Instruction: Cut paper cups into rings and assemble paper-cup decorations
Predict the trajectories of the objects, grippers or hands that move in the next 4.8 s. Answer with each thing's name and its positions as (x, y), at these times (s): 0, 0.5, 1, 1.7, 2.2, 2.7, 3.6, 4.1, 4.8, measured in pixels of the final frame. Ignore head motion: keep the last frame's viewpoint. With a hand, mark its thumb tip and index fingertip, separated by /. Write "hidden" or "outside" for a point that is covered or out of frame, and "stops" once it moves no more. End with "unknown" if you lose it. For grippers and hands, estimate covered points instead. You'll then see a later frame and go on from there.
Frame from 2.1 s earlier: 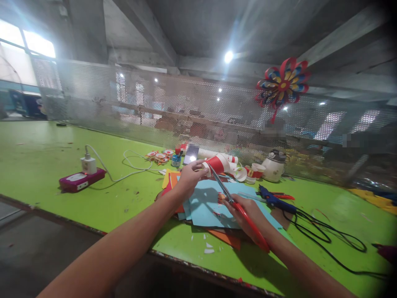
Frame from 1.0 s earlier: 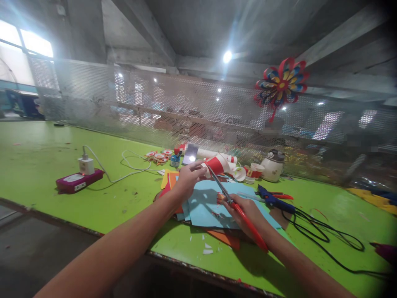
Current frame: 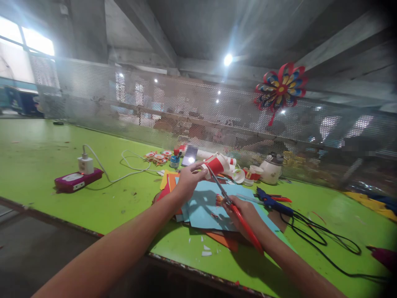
red-handled scissors: (232, 207) (233, 206) (233, 206) (232, 207) (230, 207) (231, 205) (234, 204) (237, 199) (236, 205)
red and white paper cup: (215, 166) (216, 166) (215, 165) (214, 166) (211, 165) (212, 167) (231, 186) stops
white paper cup base: hidden hidden hidden hidden hidden hidden (202, 174) (204, 168) (206, 165)
right hand: (224, 204)/(222, 207) (224, 203)/(221, 204) (223, 203)/(221, 205) (226, 206)/(224, 210) (227, 206)/(224, 208) (228, 204)/(224, 207) (228, 203)/(226, 201) (235, 201)/(227, 193) (225, 201)/(226, 205)

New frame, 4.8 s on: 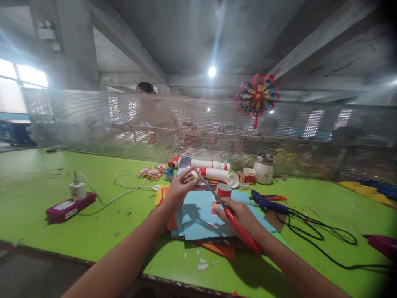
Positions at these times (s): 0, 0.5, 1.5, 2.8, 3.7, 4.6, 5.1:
left hand: (200, 180)/(197, 167) (197, 176)/(196, 168) (196, 176)/(198, 177) stops

